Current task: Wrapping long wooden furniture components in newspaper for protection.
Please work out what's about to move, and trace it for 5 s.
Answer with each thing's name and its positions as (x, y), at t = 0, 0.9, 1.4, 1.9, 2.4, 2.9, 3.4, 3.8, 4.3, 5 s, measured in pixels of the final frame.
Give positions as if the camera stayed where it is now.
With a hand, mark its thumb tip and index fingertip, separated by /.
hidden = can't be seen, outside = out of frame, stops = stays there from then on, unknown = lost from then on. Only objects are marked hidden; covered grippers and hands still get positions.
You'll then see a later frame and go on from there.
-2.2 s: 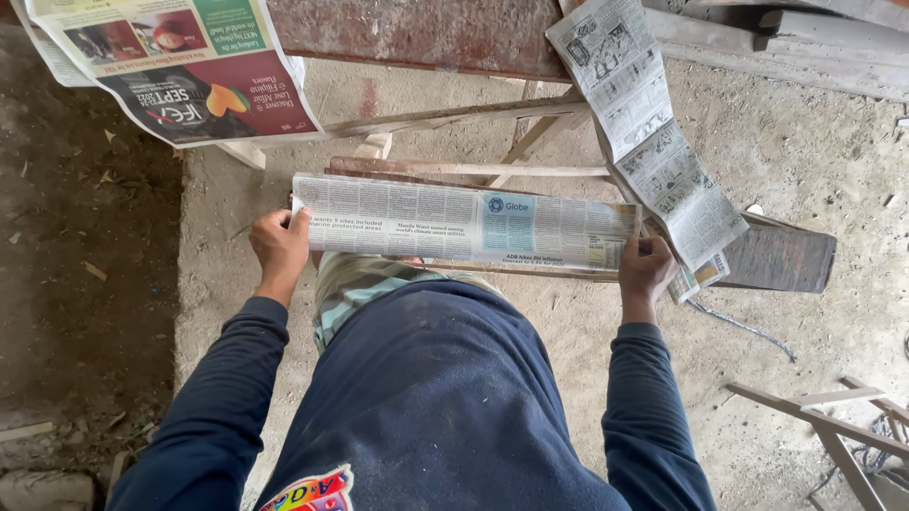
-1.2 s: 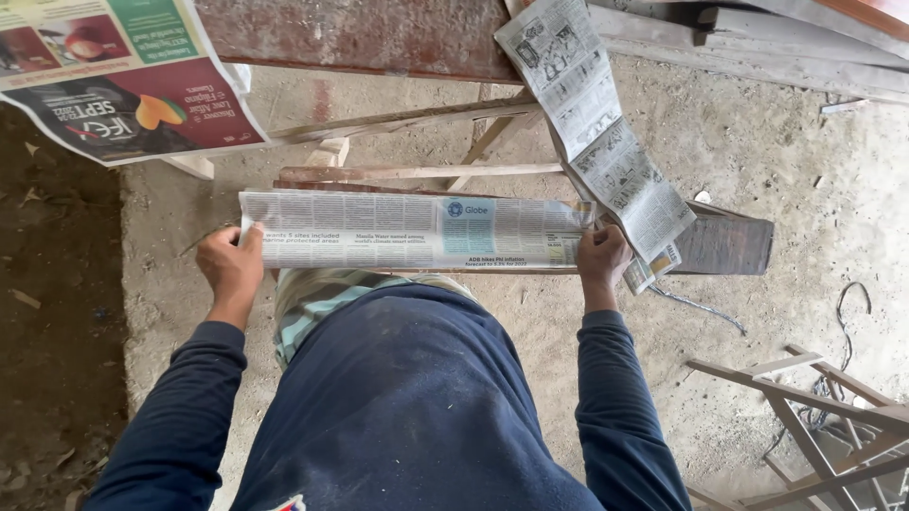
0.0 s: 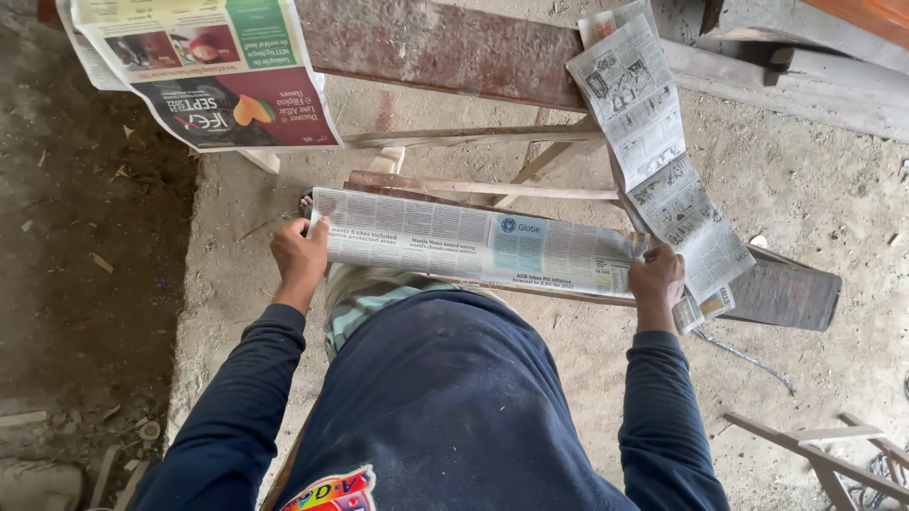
long newspaper strip with blue Globe ad: (477, 244) (476, 243) (476, 246) (473, 244) (474, 243) (474, 243) (477, 243) (476, 242) (481, 240) (505, 229)
left hand: (325, 219)/(317, 235) (326, 199)/(328, 203) (325, 202)/(332, 204) (324, 195)/(318, 204) (323, 196)/(315, 201) (316, 196)/(311, 199) (313, 192)/(312, 195) (320, 192)/(314, 196) (327, 187)/(321, 191) (352, 181)/(345, 183)
right hand: (636, 262)/(645, 258) (638, 269)/(638, 265) (639, 269)/(638, 265) (628, 253)/(629, 250) (589, 254)/(624, 244) (589, 254)/(593, 216) (590, 254)/(591, 222) (587, 255)/(594, 227) (594, 249)/(608, 243) (619, 241)/(635, 229)

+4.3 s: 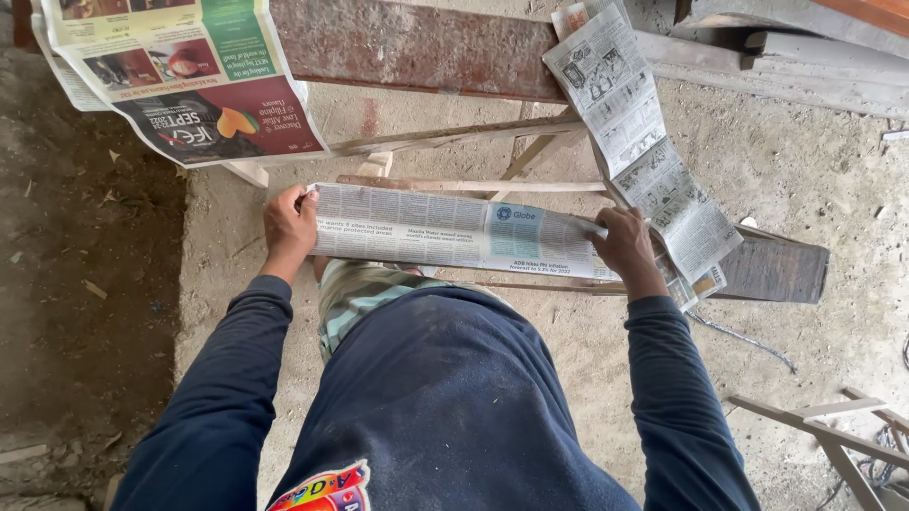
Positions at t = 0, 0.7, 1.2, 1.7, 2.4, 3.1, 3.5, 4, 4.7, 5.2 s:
long newspaper strip with blue Globe ad: (472, 234) (495, 222) (496, 220) (497, 222) (500, 225) (495, 220) (495, 223) (495, 221) (500, 225) (507, 225)
left hand: (315, 191)/(309, 195) (340, 183)/(332, 186) (342, 184)/(335, 188) (353, 183)/(354, 184) (394, 206)/(404, 193) (451, 238)/(406, 205) (454, 250)/(417, 198) (463, 256)/(416, 194) (509, 259)/(427, 203) (495, 261)/(427, 196)
right hand: (584, 236)/(598, 229) (608, 227)/(623, 214) (609, 228)/(626, 224) (578, 238)/(611, 246) (562, 245)/(582, 233) (531, 241)/(573, 234) (505, 252)/(581, 229) (500, 255)/(583, 225) (502, 257)/(585, 230) (516, 259)/(591, 227)

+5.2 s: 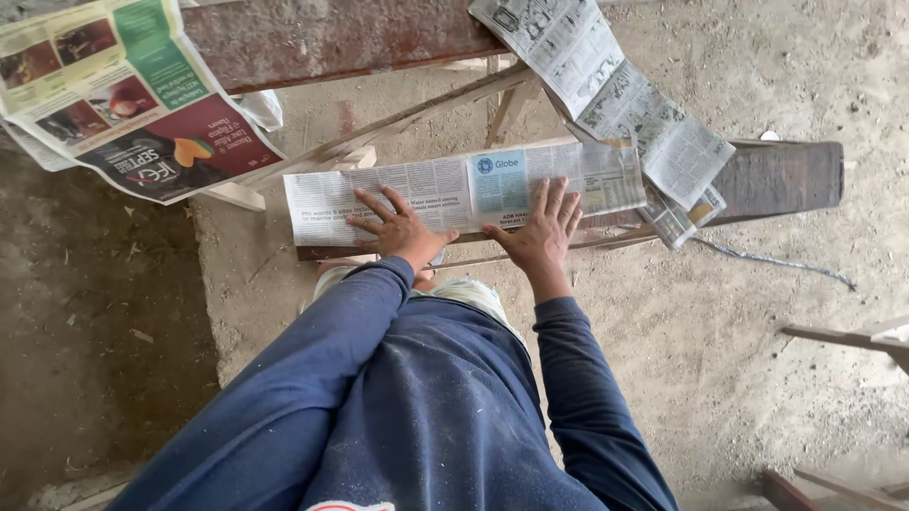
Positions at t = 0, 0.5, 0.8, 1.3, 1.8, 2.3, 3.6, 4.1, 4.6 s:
left hand: (458, 233)/(376, 184) (441, 231)/(371, 186) (423, 233)/(343, 196) (362, 250)/(306, 212) (316, 250)/(317, 225) (294, 256)/(310, 234) (462, 234)/(438, 179) (395, 241)/(347, 192) (363, 232)/(313, 192)
right hand: (480, 227)/(552, 177) (482, 209)/(548, 175) (524, 202)/(585, 172) (554, 199)/(616, 171) (567, 202)/(622, 171) (628, 214)/(629, 176) (482, 215)/(497, 175) (568, 199)/(593, 159) (553, 211)/(603, 153)

